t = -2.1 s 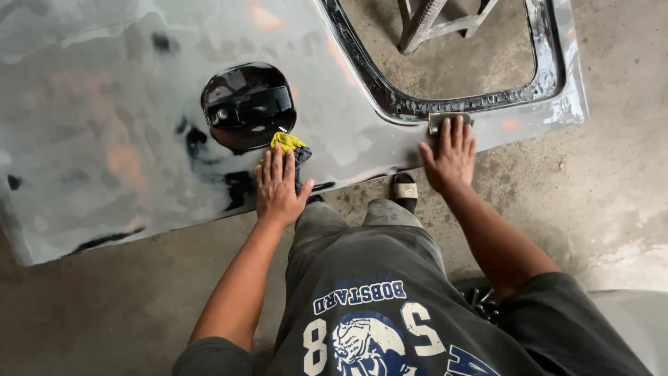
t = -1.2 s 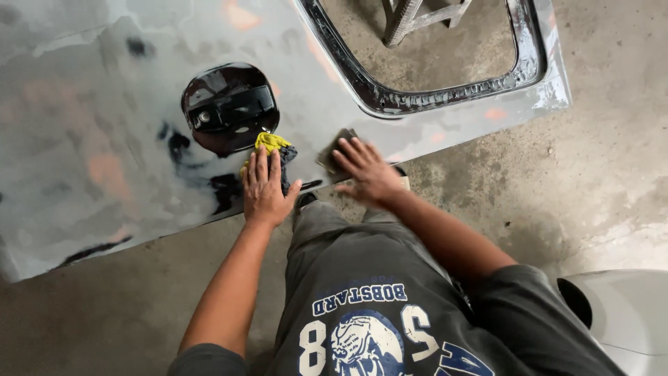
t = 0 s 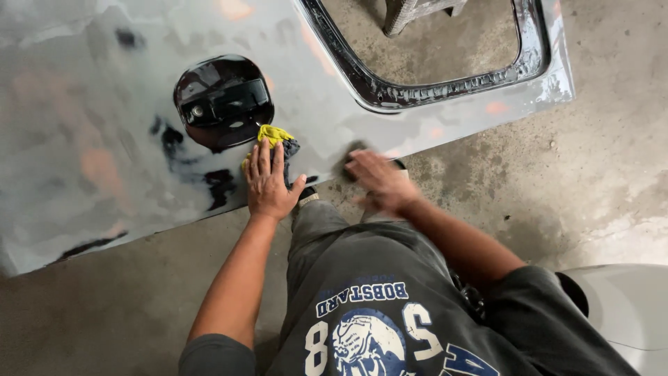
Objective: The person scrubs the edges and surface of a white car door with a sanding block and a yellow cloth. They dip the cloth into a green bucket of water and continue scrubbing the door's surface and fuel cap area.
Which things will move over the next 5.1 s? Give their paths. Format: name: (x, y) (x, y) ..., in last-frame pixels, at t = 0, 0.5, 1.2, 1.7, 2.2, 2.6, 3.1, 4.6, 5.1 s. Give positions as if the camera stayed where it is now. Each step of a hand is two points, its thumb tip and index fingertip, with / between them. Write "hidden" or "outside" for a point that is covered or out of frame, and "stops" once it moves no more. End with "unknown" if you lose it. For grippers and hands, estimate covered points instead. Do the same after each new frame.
yellow and gray cloth: (274, 141) (274, 140) (274, 142) (371, 140) (160, 178) (176, 170) (204, 164) (289, 123) (290, 125)
dark sanding block: (356, 160) (341, 149) (325, 147) (434, 119) (267, 168) (361, 131) (370, 127) (392, 142) (363, 157)
left hand: (302, 175)/(278, 141) (302, 174)/(278, 141) (305, 175)/(278, 141) (373, 172)/(380, 145) (190, 187)/(164, 179) (206, 192)/(182, 171) (224, 185)/(204, 163) (310, 144)/(295, 117) (311, 144)/(296, 116)
right hand: (354, 200)/(351, 160) (326, 190)/(335, 147) (320, 193)/(312, 155) (405, 136)/(428, 111) (280, 205)/(269, 165) (329, 148)/(346, 121) (339, 138)/(368, 113) (395, 169)/(394, 140) (371, 188)/(361, 160)

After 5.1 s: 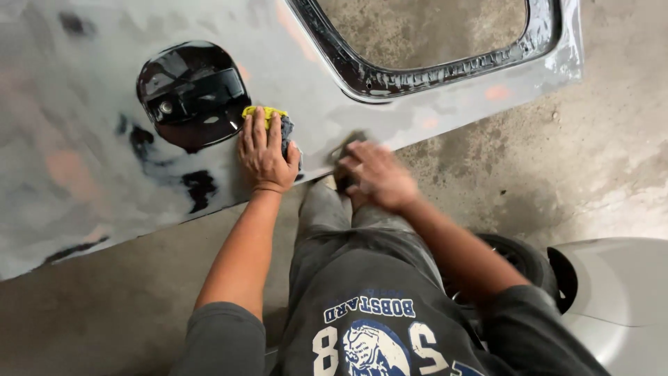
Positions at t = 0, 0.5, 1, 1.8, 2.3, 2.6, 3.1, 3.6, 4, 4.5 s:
yellow and gray cloth: (268, 122) (269, 122) (274, 116) (265, 116) (265, 116) (326, 86) (255, 122) (219, 130) (229, 128) (230, 126)
dark sanding block: (350, 151) (333, 145) (402, 114) (335, 136) (325, 142) (446, 104) (391, 115) (350, 114) (329, 90) (310, 101)
left hand: (293, 142)/(275, 111) (294, 142)/(276, 112) (295, 138)/(277, 108) (287, 141)/(269, 110) (289, 143)/(271, 112) (346, 113)/(335, 83) (275, 151)/(264, 122) (250, 145)/(224, 125) (260, 147)/(233, 122) (262, 147)/(237, 121)
right hand: (359, 184)/(348, 155) (324, 185)/(339, 141) (371, 145)/(391, 112) (338, 178)/(327, 143) (327, 179)/(324, 146) (431, 125)/(442, 103) (368, 143)/(387, 110) (335, 149)/(345, 110) (316, 128)/(321, 88) (313, 139)/(298, 103)

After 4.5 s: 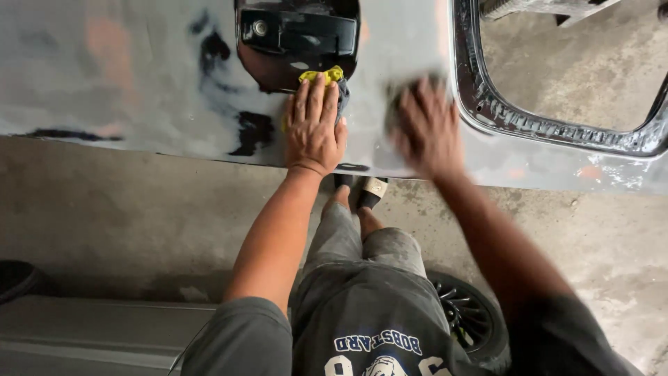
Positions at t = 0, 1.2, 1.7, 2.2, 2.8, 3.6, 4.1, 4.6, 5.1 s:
yellow and gray cloth: (323, 84) (322, 84) (323, 86) (324, 85) (322, 83) (323, 83) (321, 82) (388, 120) (435, 46)
dark sanding block: (415, 96) (393, 95) (387, 146) (386, 107) (390, 65) (406, 139) (391, 24) (447, 101) (462, 110)
left hand: (343, 121)/(333, 82) (344, 120)/(333, 81) (342, 120)/(332, 82) (342, 120)/(332, 82) (344, 120)/(333, 80) (342, 120)/(330, 81) (343, 121)/(332, 79) (389, 157)/(395, 121) (439, 86)/(448, 53)
right hand: (396, 135)/(402, 92) (368, 126)/(383, 85) (367, 177)/(374, 138) (361, 145)/(371, 105) (358, 106)/(374, 61) (378, 181)/(396, 134) (359, 74)/(376, 21) (416, 135)/(434, 101) (427, 136)/(446, 107)

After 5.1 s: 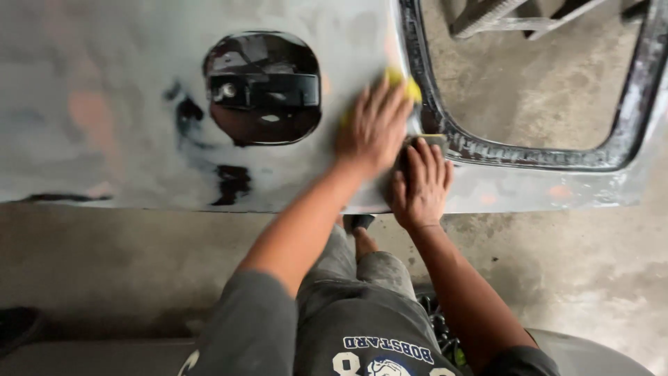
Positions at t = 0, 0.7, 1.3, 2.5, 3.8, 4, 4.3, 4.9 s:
yellow and gray cloth: (395, 92) (354, 160) (304, 133) (245, 137) stops
dark sanding block: (426, 149) (418, 150) (412, 150) (322, 187) (328, 128) (336, 140) (316, 158) (322, 198)
left hand: (403, 127)/(407, 98) (358, 190)/(359, 160) (328, 168)/(320, 133) (280, 159)/(256, 130) stops
right hand: (397, 174)/(411, 147) (398, 177)/(411, 149) (387, 179)/(402, 144) (317, 227)/(312, 186) (318, 176)/(313, 137) (336, 166)/(315, 146) (312, 201)/(305, 161) (316, 233)/(314, 197)

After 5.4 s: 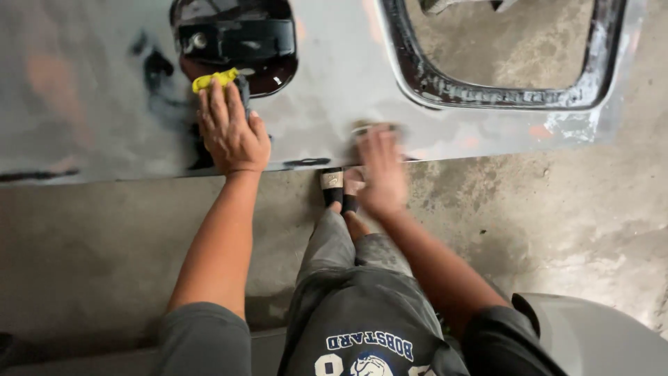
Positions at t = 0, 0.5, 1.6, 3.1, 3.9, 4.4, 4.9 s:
yellow and gray cloth: (220, 88) (295, 90) (424, 98) (317, 88) stops
dark sanding block: (377, 139) (454, 131) (574, 127) (498, 125) (379, 149) (418, 146) (495, 141)
left hand: (254, 113)/(229, 82) (321, 128)/(306, 92) (415, 128)/(428, 93) (335, 124)/(321, 88) stops
right hand: (353, 172)/(364, 134) (432, 149)/(445, 121) (541, 141)/(569, 120) (457, 132)/(494, 109) (367, 182)/(378, 141) (392, 173)/(404, 136) (452, 152)/(489, 130)

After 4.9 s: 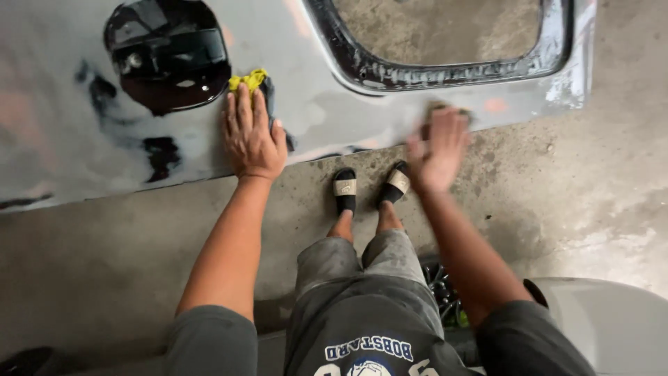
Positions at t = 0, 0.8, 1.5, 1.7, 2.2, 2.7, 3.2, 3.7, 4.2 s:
yellow and gray cloth: (250, 89) (251, 88) (254, 87) (253, 90) (251, 89) (249, 87) (251, 88) (173, 130) (173, 129)
dark sanding block: (447, 119) (305, 123) (319, 100) (449, 111) (321, 114) (319, 105) (460, 115) (360, 128) (257, 158)
left hand: (278, 122)/(256, 88) (276, 122)/(256, 90) (275, 122)/(257, 90) (276, 123)/(256, 90) (274, 123)/(255, 91) (273, 122)/(254, 89) (275, 122)/(255, 88) (200, 156)/(176, 131) (204, 150)/(174, 126)
right hand: (408, 136)/(437, 109) (297, 162)/(302, 116) (305, 137)/(311, 96) (421, 128)/(439, 98) (310, 144)/(311, 108) (298, 140)/(308, 96) (429, 132)/(456, 105) (355, 157)/(352, 122) (252, 202)/(240, 156)

